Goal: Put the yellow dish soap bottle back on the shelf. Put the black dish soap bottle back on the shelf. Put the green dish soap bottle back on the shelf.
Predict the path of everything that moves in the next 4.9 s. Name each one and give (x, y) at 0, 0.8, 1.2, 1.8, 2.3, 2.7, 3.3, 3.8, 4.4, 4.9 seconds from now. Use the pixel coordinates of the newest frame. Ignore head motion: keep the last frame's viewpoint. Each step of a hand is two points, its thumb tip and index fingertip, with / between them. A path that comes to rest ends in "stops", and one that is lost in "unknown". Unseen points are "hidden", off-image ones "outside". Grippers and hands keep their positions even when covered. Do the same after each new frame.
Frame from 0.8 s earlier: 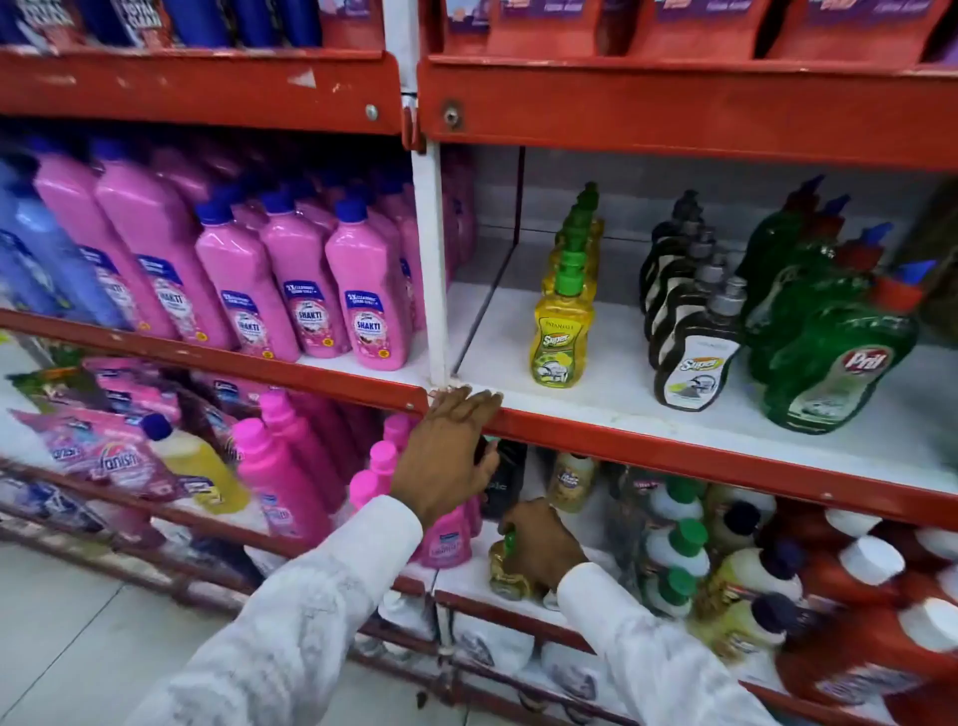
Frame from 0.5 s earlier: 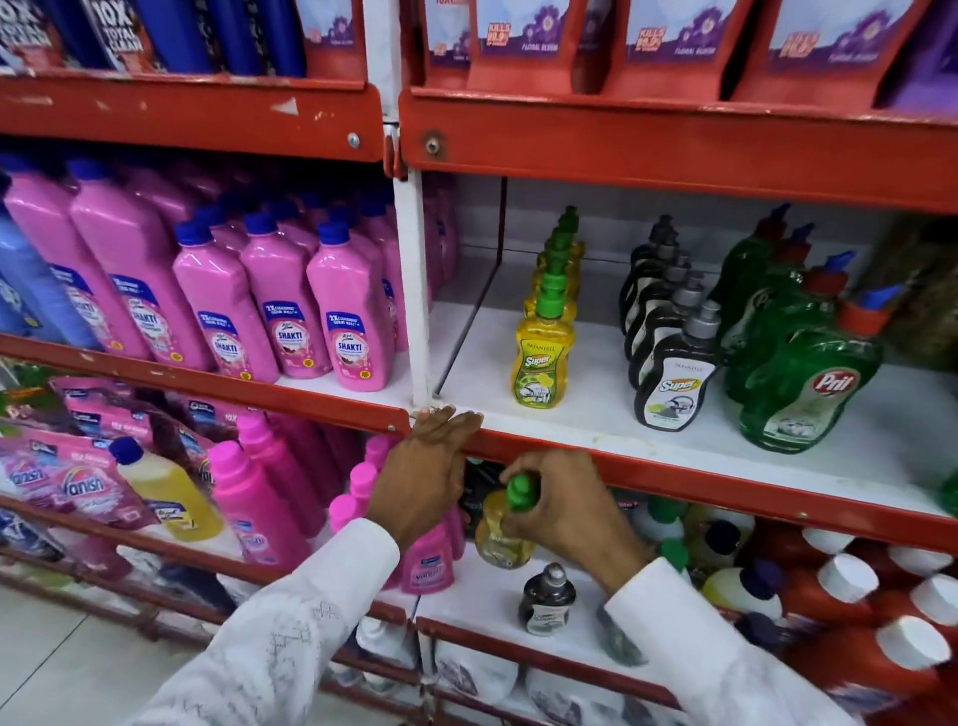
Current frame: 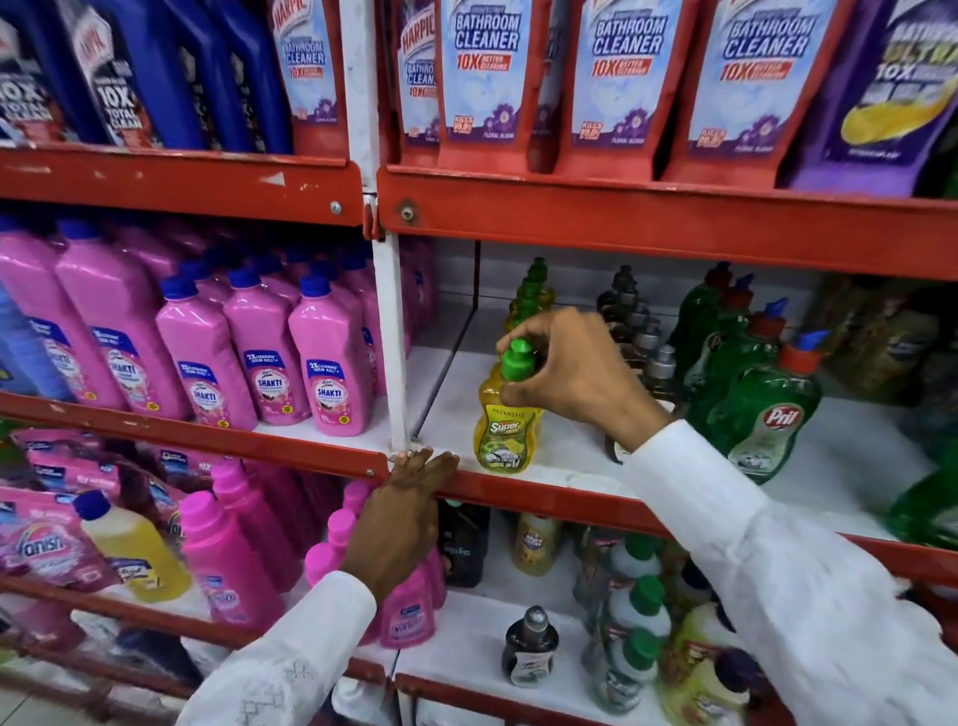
black dish soap bottle with grey cap: (530, 651) (530, 651) (530, 645) (662, 544) (665, 447) (653, 447) stops
green Pril dish soap bottle: (931, 509) (931, 509) (931, 509) (931, 509) (931, 509) (931, 509) (931, 509) outside (812, 442) (778, 451)
left hand: (421, 505)/(453, 456) (519, 537)/(535, 491) (537, 551)/(571, 484) (526, 539)/(575, 482) (531, 553)/(576, 482) (537, 553)/(577, 481) (679, 587)/(710, 524) (676, 573)/(704, 511) (682, 568)/(709, 509) (707, 525)/(719, 472)
right hand: (498, 398)/(502, 353) (591, 511)/(587, 492) (526, 643)/(525, 604) (655, 531)/(660, 475) (648, 403)/(676, 373) (640, 411)/(660, 384) (828, 515)/(869, 485) (927, 471)/outside (753, 435)/(832, 437) (774, 493)/(826, 453)

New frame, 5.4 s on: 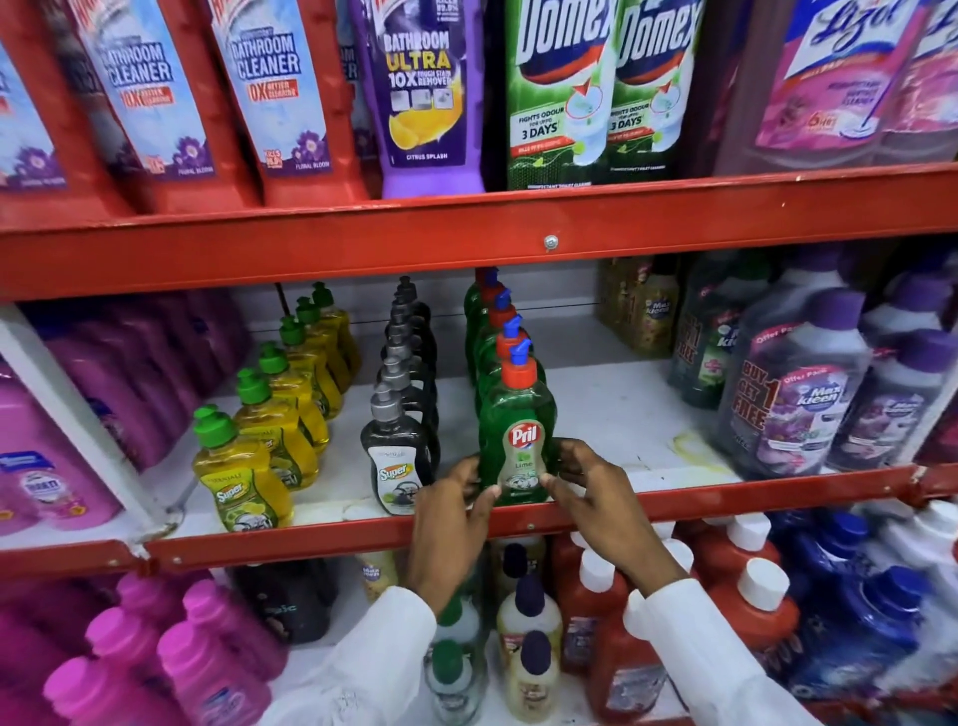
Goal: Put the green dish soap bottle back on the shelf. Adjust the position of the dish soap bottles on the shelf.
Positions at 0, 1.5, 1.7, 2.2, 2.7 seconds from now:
yellow dish soap bottle with green cap: (239, 479) (239, 479) (239, 479) (250, 476) (263, 476)
left hand: (496, 485)/(489, 453) (379, 502)/(371, 462) (247, 534)/(267, 515) (212, 521)/(224, 488) (226, 519)/(231, 486)
right hand: (541, 476)/(546, 446) (429, 488)/(436, 454) (383, 515)/(379, 495) (276, 516)/(274, 482) (285, 514)/(286, 480)

